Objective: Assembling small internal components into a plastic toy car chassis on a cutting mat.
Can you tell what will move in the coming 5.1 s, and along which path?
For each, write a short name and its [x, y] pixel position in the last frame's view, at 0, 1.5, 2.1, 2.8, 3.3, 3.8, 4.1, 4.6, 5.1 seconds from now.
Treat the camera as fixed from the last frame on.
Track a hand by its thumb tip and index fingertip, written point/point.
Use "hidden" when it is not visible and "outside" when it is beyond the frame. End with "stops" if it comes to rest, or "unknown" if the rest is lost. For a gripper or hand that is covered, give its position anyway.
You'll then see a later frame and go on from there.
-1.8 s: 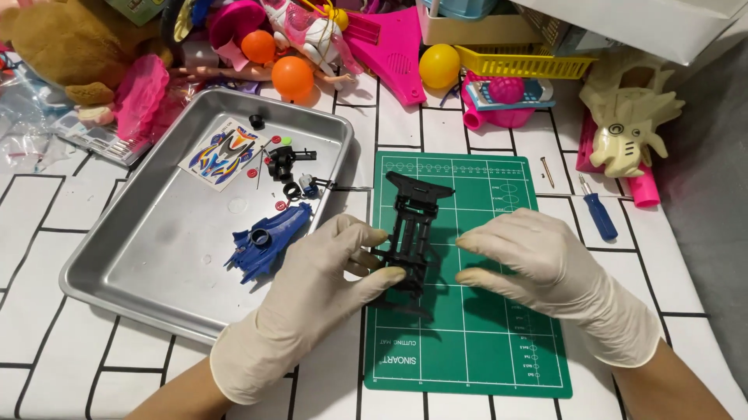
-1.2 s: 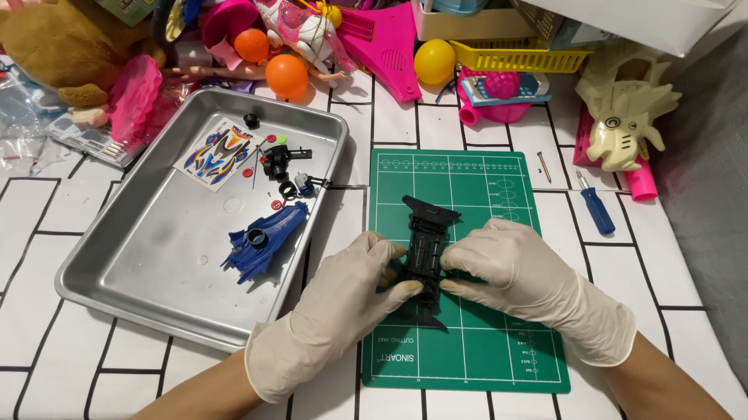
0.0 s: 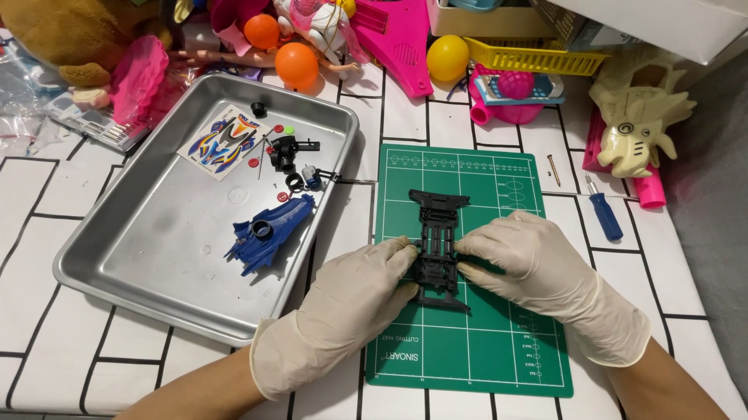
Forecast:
small metal contact clip: hidden hidden hidden [304, 183] hidden hidden hidden [368, 221] [441, 267]
left hand: [412, 285]/[409, 260] [242, 235]/[259, 205] [295, 207]/[319, 180] [288, 194]/[285, 184] [308, 203]/[316, 191] [295, 191]/[298, 181] [277, 191]/[290, 187] [364, 227]/[359, 216] [437, 291]/[435, 269]
right hand: [456, 263]/[460, 251] [473, 266]/[471, 249] [472, 267]/[471, 249] [472, 262]/[473, 250] [472, 259]/[471, 246] [473, 260]/[472, 247] [474, 259]/[472, 246] [464, 261]/[469, 248] [450, 270]/[453, 268]

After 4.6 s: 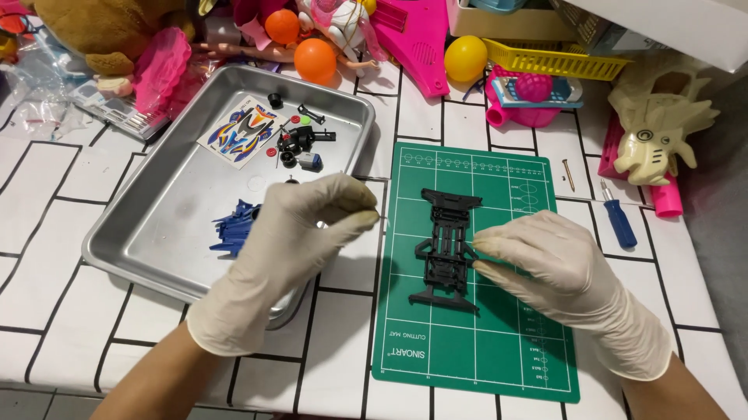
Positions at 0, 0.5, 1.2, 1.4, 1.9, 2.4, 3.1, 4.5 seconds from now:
small metal contact clip: [381, 217] [452, 265] [457, 265] [456, 266] [453, 261] hidden hidden hidden
left hand: [377, 222]/[373, 211] [448, 288]/[447, 267] [445, 271]/[446, 265] [448, 273]/[450, 268] [433, 316]/[434, 243] [436, 310]/[429, 248] stops
right hand: [475, 261]/[481, 247] [462, 269]/[465, 267] [460, 274]/[468, 269] [460, 270]/[463, 267] [457, 268]/[457, 265] [456, 266]/[455, 267] [453, 261]/[453, 259] [459, 252]/[450, 250]

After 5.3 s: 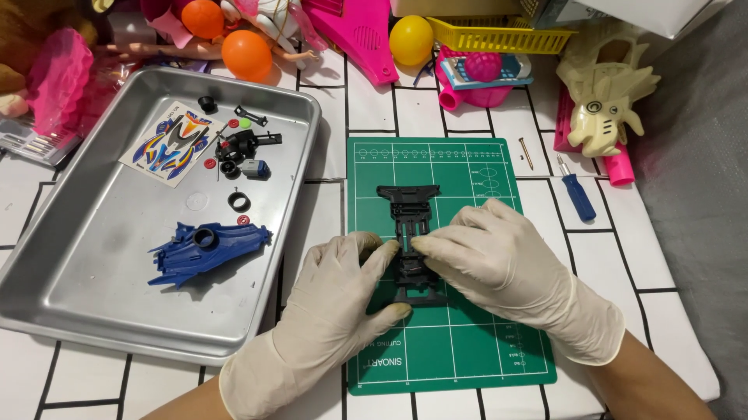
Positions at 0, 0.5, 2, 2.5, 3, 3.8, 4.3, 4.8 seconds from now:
black rubber tire ring: [205, 238] [205, 238] [205, 238] [205, 238] [199, 227] [193, 202] [189, 194] [185, 187]
left hand: [405, 311]/[393, 246] [404, 311]/[393, 247] [406, 312]/[393, 246] [385, 271]/[380, 242] [210, 250]/[210, 224] [214, 215]/[217, 203] [219, 194]/[237, 163] [197, 187]/[218, 171]
right hand: [426, 248]/[421, 240] [416, 263]/[407, 238] [449, 246]/[427, 237] [477, 217]/[461, 213] [524, 183]/[510, 172] [549, 164]/[536, 155] [555, 159]/[546, 151] [607, 139]/[592, 130]

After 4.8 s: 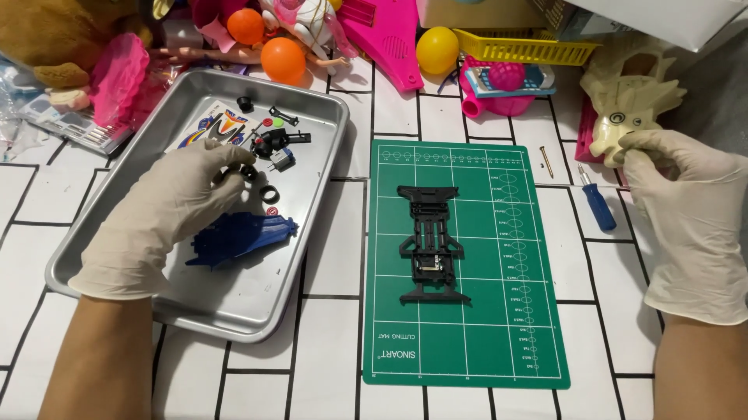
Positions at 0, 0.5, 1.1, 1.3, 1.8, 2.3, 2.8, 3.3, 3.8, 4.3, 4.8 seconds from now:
thin metal axle: [252, 131] [252, 131] [252, 131] [271, 140] [327, 165] [399, 199] [445, 252] [472, 221] [477, 198] [481, 202] [447, 254]
black wheel hub: [249, 173] [249, 173] [249, 173] [249, 173] [249, 173] [249, 173] [249, 173] [253, 168] [256, 164] [318, 174] [425, 256]
black rubber tire ring: [222, 177] [183, 155] hidden hidden hidden hidden hidden hidden hidden hidden [242, 159]
left hand: [233, 179]/[251, 165] [220, 158]/[220, 142] [213, 155]/[221, 141] [230, 136]/[239, 128] [246, 152]/[229, 153] [369, 189]/[354, 191] [415, 238]/[404, 243] [294, 163]/[298, 152] [253, 176]/[258, 154] [319, 197]/[326, 155] [434, 275]/[427, 250]
right hand: [628, 148]/[614, 138] [611, 151]/[597, 148] [610, 155]/[592, 147] [609, 157]/[595, 149] [605, 160]/[594, 151] [525, 202]/[527, 180] [453, 259]/[458, 243] [490, 219]/[491, 217] [503, 205]/[491, 196] [513, 211]/[496, 203] [468, 253]/[461, 248]

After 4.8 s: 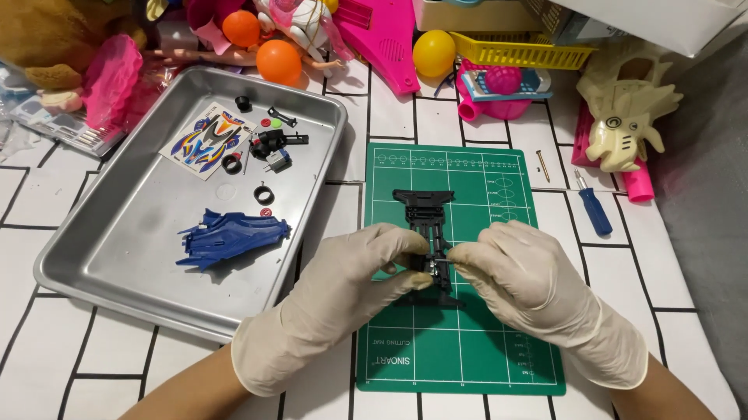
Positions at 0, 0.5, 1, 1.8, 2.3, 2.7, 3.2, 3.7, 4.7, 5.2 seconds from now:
black wheel hub: [418, 262] [423, 261] [423, 260] [423, 261] [425, 262] [427, 263] [427, 264] [427, 266] [433, 274] [436, 277]
left hand: [428, 282]/[421, 256] [423, 275]/[431, 245] [424, 274]/[429, 243] [425, 275]/[433, 244] [430, 277]/[434, 249] [429, 279]/[434, 249] [429, 279]/[435, 249] [429, 278]/[437, 249] [419, 280]/[440, 261] [433, 281]/[433, 261]
right hand: [463, 260]/[455, 254] [458, 262]/[451, 257] [459, 264]/[452, 257] [459, 270]/[449, 261] [459, 271]/[449, 262] [461, 271]/[449, 261] [461, 271]/[452, 261] [461, 272]/[448, 265] [455, 278]/[443, 292] [451, 287]/[442, 273]

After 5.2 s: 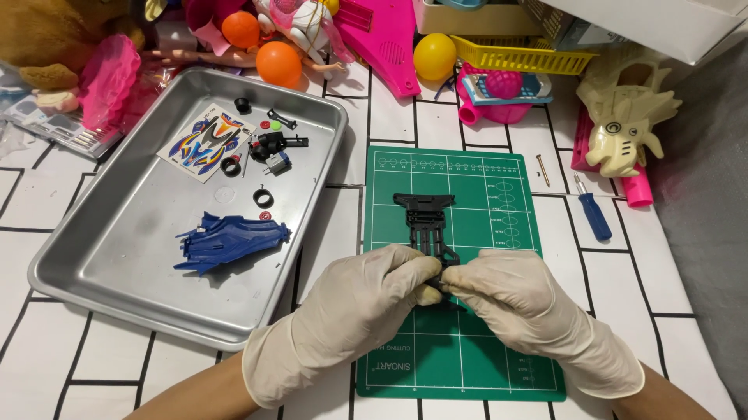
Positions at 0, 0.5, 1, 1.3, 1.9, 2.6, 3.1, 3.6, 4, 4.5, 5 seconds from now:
black wheel hub: [436, 282] [436, 276] [440, 286] [438, 283] [433, 277] [436, 278] [437, 278] [438, 281] [447, 257] [458, 242] [453, 267]
black rubber tire ring: [263, 198] [263, 198] [263, 198] [263, 198] [263, 198] [263, 198] [263, 198] [263, 198] [263, 198] [281, 185] [430, 260]
left hand: [433, 286]/[434, 267] [432, 284]/[425, 281] [424, 291]/[446, 269] [429, 289]/[446, 269] [427, 290]/[432, 276] [428, 292]/[446, 264] [422, 284]/[430, 261] [428, 288]/[431, 265] [264, 191]/[264, 158] [277, 201]/[289, 173] [428, 278]/[431, 242]
right hand: [451, 293]/[443, 279] [467, 274]/[454, 281] [454, 289]/[444, 278] [452, 288]/[434, 282] [458, 282]/[449, 279] [455, 288]/[438, 276] [457, 281]/[449, 273] [446, 293]/[445, 275] [453, 273]/[454, 254] [466, 245]/[454, 246] [463, 276]/[451, 264]

